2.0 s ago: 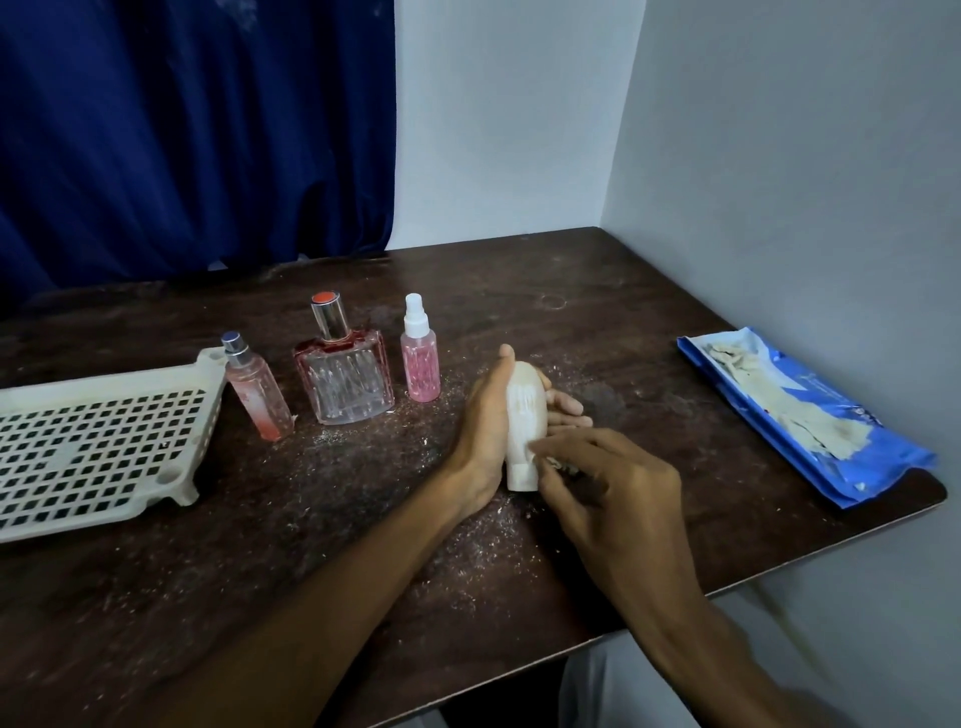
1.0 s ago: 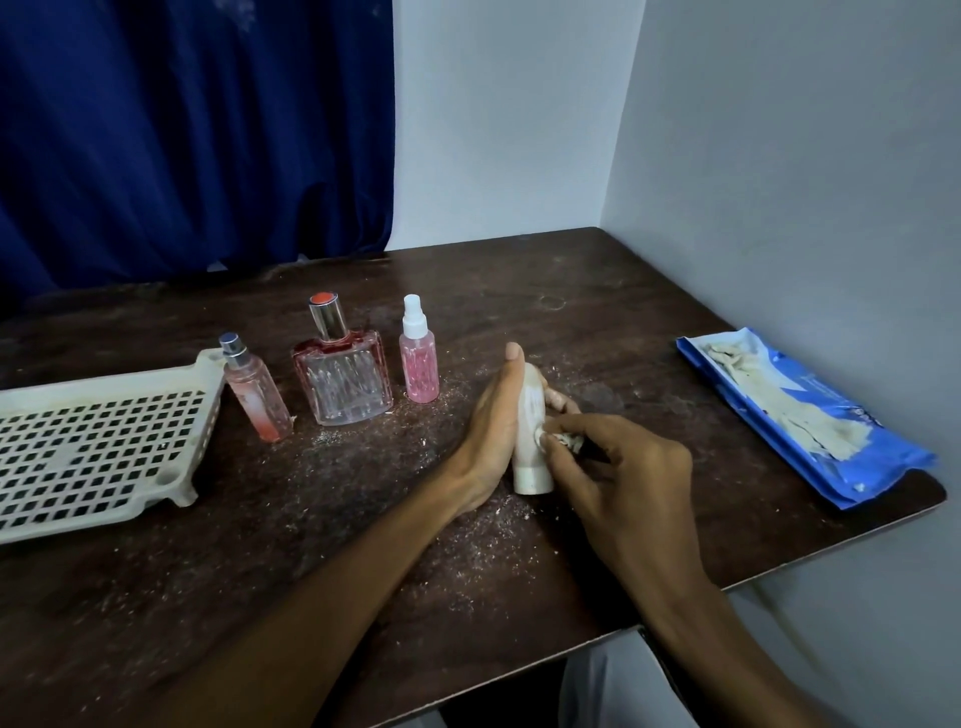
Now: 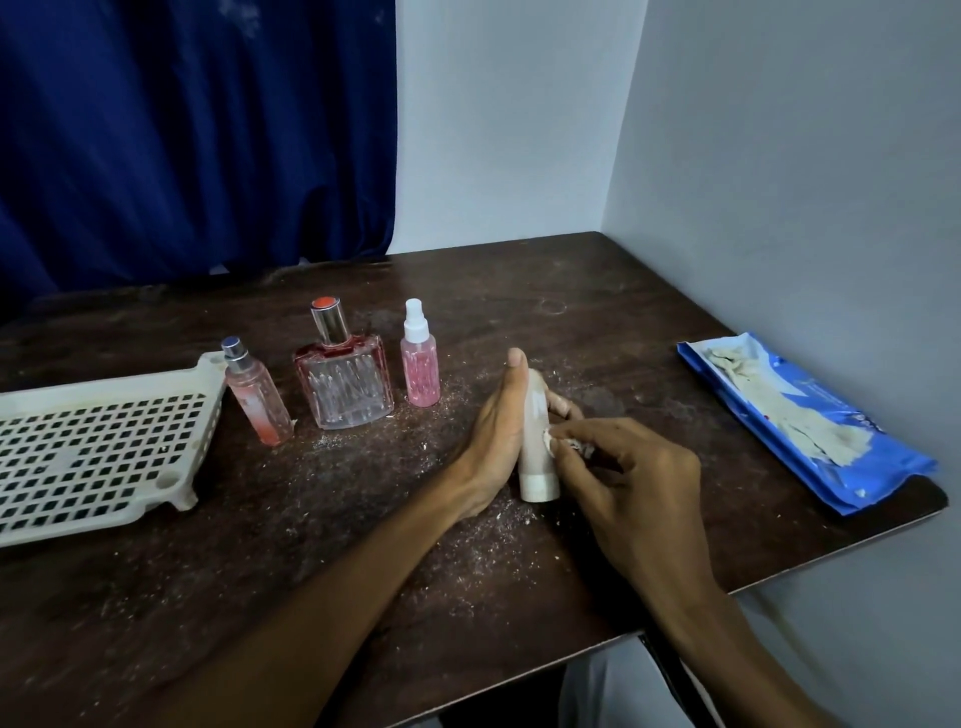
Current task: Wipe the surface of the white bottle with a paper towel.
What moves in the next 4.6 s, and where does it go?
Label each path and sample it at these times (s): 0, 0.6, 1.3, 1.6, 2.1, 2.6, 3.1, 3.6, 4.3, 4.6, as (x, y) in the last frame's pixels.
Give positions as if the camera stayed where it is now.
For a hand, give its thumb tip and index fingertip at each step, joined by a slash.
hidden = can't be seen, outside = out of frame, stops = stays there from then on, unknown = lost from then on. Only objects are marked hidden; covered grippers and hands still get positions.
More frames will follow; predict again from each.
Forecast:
white squeeze bottle: (536, 434) (534, 435) (536, 437) (537, 439) (538, 443) (537, 445) (535, 432) (544, 430) (521, 416) (522, 417)
crumpled paper towel: (569, 446) (569, 418) (576, 411) (573, 429) (568, 409) (569, 402) (539, 477) (572, 412) (538, 475) (546, 434)
left hand: (519, 347)/(569, 413) (518, 348)/(559, 397) (521, 352)/(555, 390) (524, 352)/(560, 393) (514, 350)/(550, 400) (515, 349)/(551, 404) (505, 343)/(559, 395) (539, 350)/(567, 406) (504, 348)/(545, 366) (507, 349)/(547, 367)
right hand: (559, 446)/(553, 427) (559, 422)/(555, 401) (566, 408)/(563, 392) (565, 430)/(559, 412) (560, 411)/(558, 390) (562, 405)/(557, 385) (542, 482)/(536, 463) (570, 414)/(569, 396) (535, 478)/(523, 456) (547, 434)/(540, 413)

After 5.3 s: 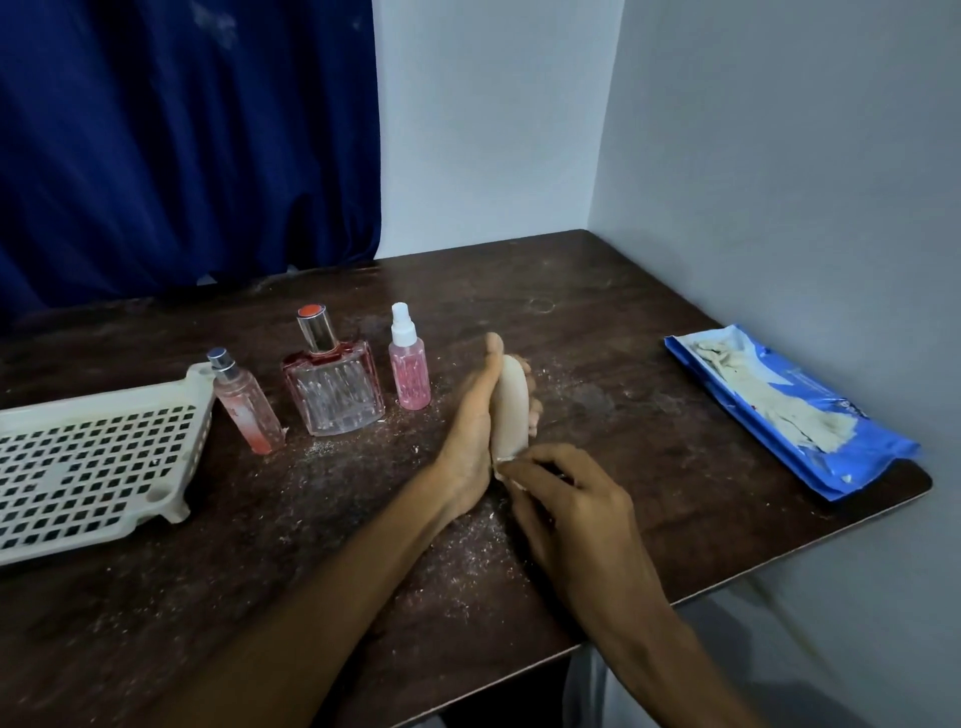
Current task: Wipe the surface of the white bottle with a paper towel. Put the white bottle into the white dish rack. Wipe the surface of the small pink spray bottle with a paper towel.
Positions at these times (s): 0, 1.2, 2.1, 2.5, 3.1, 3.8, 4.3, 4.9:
white squeeze bottle: (510, 414) (475, 424) outside outside outside outside stops
crumpled paper towel: (514, 479) (530, 466) (258, 516) (255, 528) (268, 522) (373, 434) (537, 377) (574, 364)
small pink spray bottle: (408, 363) (408, 363) (408, 363) (408, 363) (408, 363) (408, 363) (435, 370) (467, 378)
left hand: (505, 330)/(534, 375) (491, 437)/(468, 389) outside outside outside (119, 397)/(110, 381) (432, 306)/(423, 261) (479, 315)/(477, 299)
right hand: (515, 490)/(505, 464) (523, 467)/(517, 451) (258, 517)/(240, 497) (256, 535)/(243, 508) (267, 525)/(249, 501) (371, 433)/(368, 415) (536, 372)/(533, 365) (574, 359)/(570, 351)

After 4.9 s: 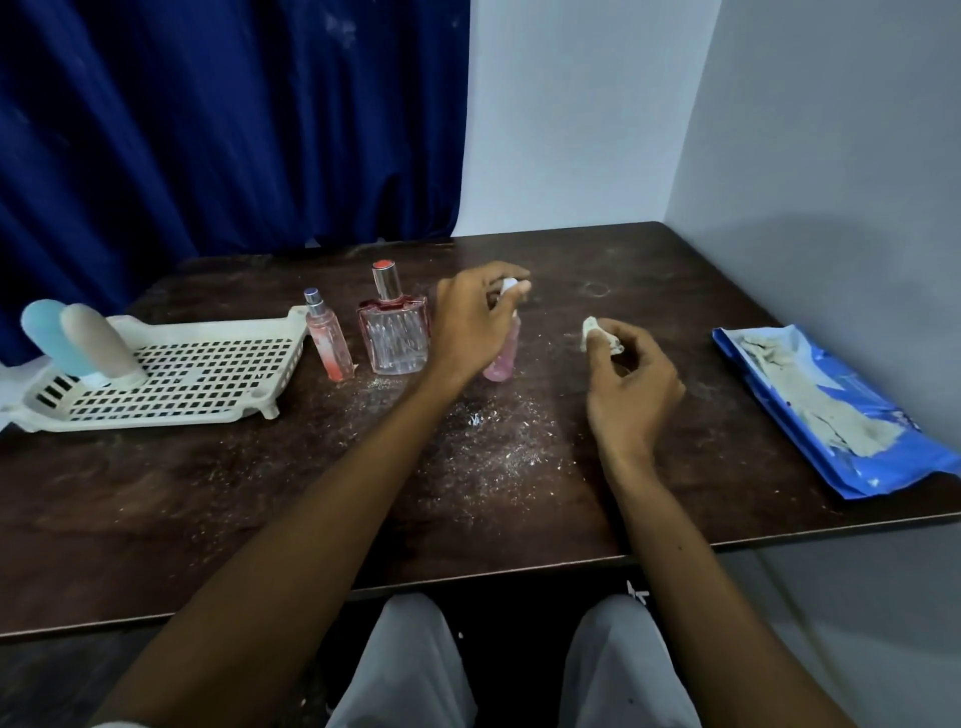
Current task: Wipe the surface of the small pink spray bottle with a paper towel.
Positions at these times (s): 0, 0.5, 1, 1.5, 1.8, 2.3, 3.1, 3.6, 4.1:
crumpled paper towel: (601, 335) (568, 356) (560, 362) (555, 362) (559, 363) (543, 368) (537, 387) stops
small pink spray bottle: (506, 339) (534, 382) (531, 382) (533, 383) (537, 384) (533, 382) stops
left hand: (522, 284)/(523, 270) (542, 310)/(551, 300) (532, 324)/(549, 309) (539, 325)/(547, 307) (541, 327)/(547, 307) (534, 329)/(543, 312) (529, 326)/(537, 313) stops
right hand: (601, 330)/(598, 323) (567, 354)/(565, 337) (553, 355)/(553, 343) (547, 359)/(544, 338) (553, 365)/(548, 344) (545, 374)/(540, 351) (546, 394)/(540, 379) (536, 390)/(530, 367) (540, 388)/(533, 370)

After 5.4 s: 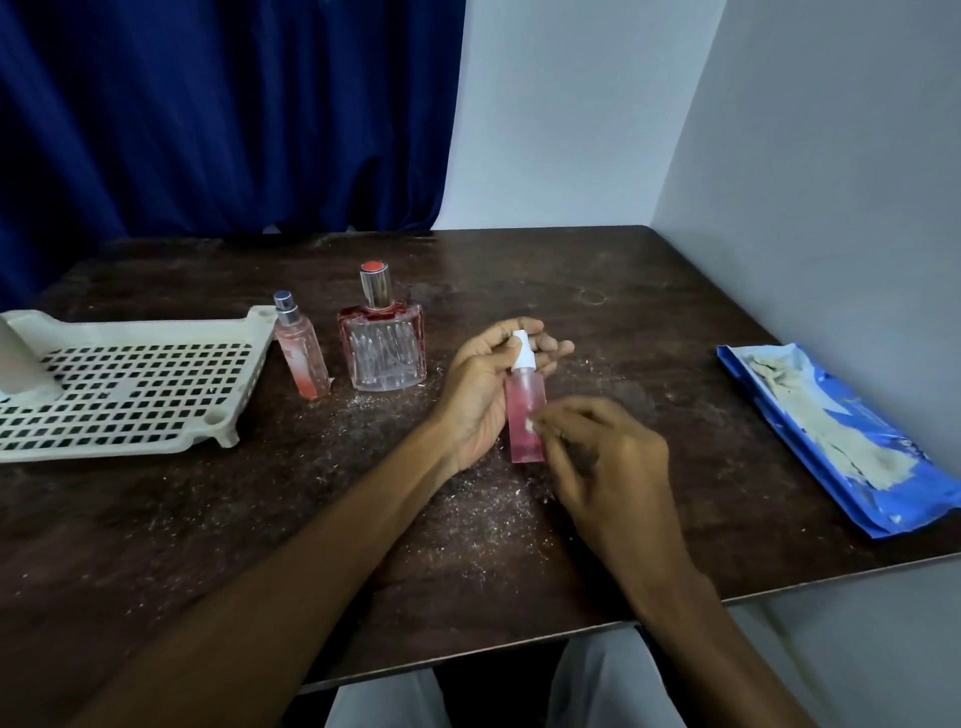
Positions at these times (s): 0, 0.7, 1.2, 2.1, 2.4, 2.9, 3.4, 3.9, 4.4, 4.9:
crumpled paper towel: (535, 425) (537, 417) (529, 385) (550, 444) (562, 442) (549, 439) (537, 376) (556, 397) (560, 406) (560, 376)
left hand: (520, 346)/(546, 330) (530, 340)/(543, 327) (531, 342)/(542, 332) (535, 336)/(532, 326) (532, 333)/(528, 321) (533, 338)/(547, 315) (528, 337)/(548, 316) (525, 336)/(547, 319) (539, 345)/(548, 325) (542, 347)/(553, 321)
right hand: (550, 434)/(535, 410) (553, 425)/(538, 399) (544, 392)/(529, 364) (539, 472)/(530, 444) (554, 447)/(545, 428) (544, 442)/(538, 419) (544, 384)/(535, 358) (555, 400)/(542, 374) (565, 410)/(557, 390) (564, 383)/(557, 357)

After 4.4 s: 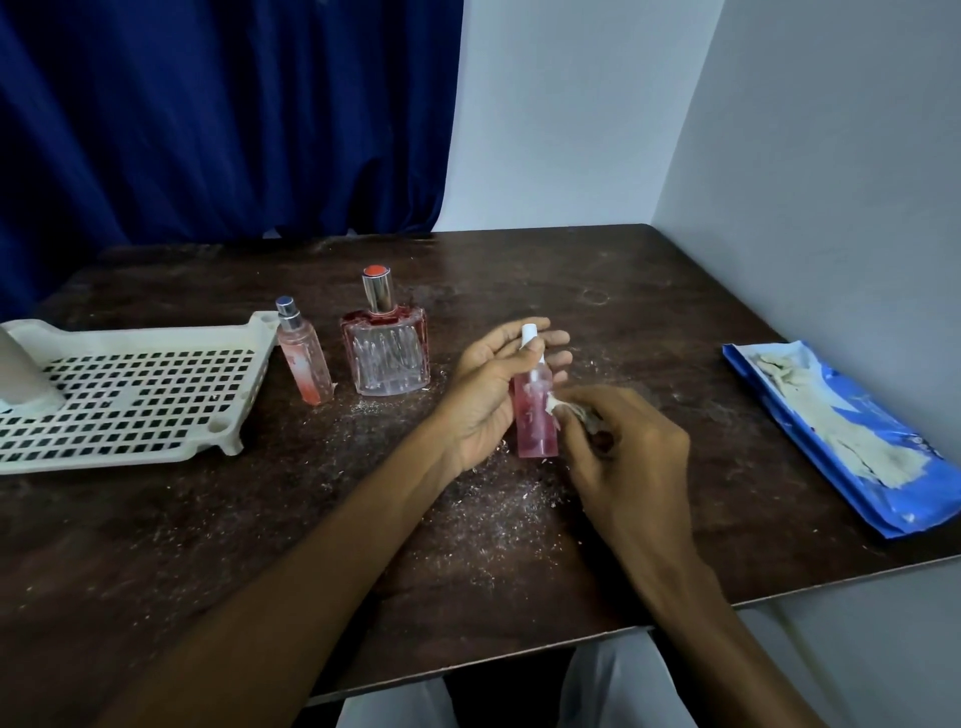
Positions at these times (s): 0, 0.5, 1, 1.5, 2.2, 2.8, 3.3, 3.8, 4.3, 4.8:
crumpled paper towel: (566, 408) (566, 378) (569, 381) (555, 394) (534, 416) (526, 436) (527, 381) (534, 374) (553, 434) (550, 369)
small pink spray bottle: (533, 401) (537, 402) (534, 402) (522, 402) (516, 406) (513, 407) (521, 409) (525, 405) (526, 405) (530, 400)
left hand: (544, 347)/(553, 326) (547, 349)/(558, 322) (545, 346)/(562, 321) (523, 343)/(548, 322) (516, 335)/(536, 332) (506, 335)/(525, 335) (529, 337)/(542, 325) (535, 334)/(548, 323) (540, 336)/(544, 329) (545, 348)/(550, 321)
right hand: (571, 412)/(563, 393) (570, 385)/(562, 359) (575, 376)/(570, 367) (554, 409)/(551, 373) (538, 422)/(530, 401) (540, 448)/(527, 421) (537, 388)/(522, 363) (551, 386)/(534, 352) (544, 432)/(546, 425) (554, 369)/(547, 348)

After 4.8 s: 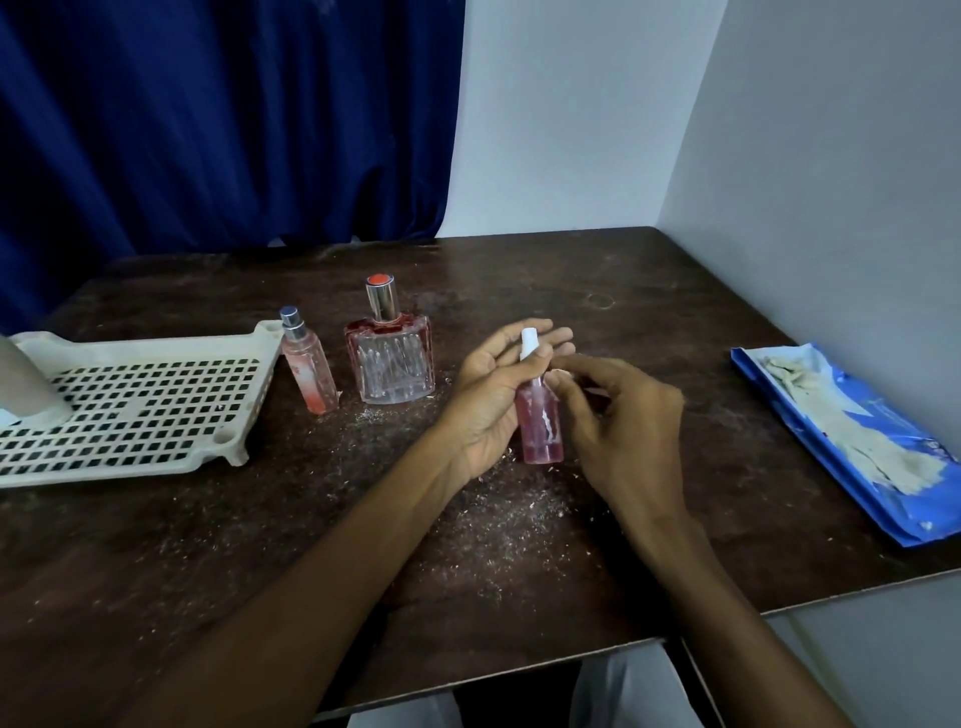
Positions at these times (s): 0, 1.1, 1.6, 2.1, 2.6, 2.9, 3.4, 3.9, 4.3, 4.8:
crumpled paper towel: (556, 377) (558, 399) (551, 430) (550, 417) (542, 424) (566, 431) (548, 378) (541, 363) (550, 434) (557, 411)
small pink spray bottle: (536, 407) (531, 398) (524, 394) (524, 394) (517, 393) (527, 395) (535, 409) (533, 406) (544, 395) (531, 396)
left hand: (551, 355)/(555, 327) (535, 340)/(545, 329) (518, 339)/(537, 330) (512, 339)/(532, 330) (508, 342)/(528, 337) (524, 342)/(538, 338) (524, 340)/(550, 342) (535, 340)/(550, 336) (560, 346)/(564, 333) (533, 341)/(531, 331)
right hand: (560, 376)/(552, 355) (557, 404)/(553, 378) (551, 452)/(539, 426) (551, 446)/(539, 425) (539, 463)/(531, 437) (565, 439)/(557, 422) (553, 396)/(540, 386) (545, 380)/(535, 366) (553, 476)/(545, 449) (565, 428)/(555, 409)

